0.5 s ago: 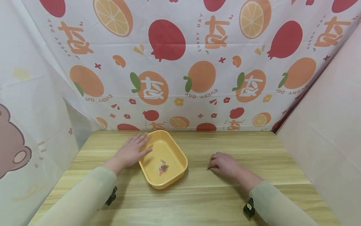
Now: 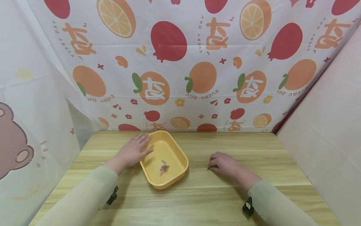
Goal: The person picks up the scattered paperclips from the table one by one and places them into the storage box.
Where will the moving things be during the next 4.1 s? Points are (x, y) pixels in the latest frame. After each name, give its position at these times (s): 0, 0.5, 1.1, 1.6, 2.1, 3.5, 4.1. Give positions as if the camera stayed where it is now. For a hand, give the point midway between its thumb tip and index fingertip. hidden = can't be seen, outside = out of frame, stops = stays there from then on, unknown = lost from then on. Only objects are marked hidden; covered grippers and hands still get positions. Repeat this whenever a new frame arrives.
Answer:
small dark paperclip: (209, 169) (207, 167) (206, 166) (204, 163) (194, 154) hidden hidden
right hand: (200, 170) (199, 169) (198, 167) (196, 164) (185, 157) (153, 167) unknown

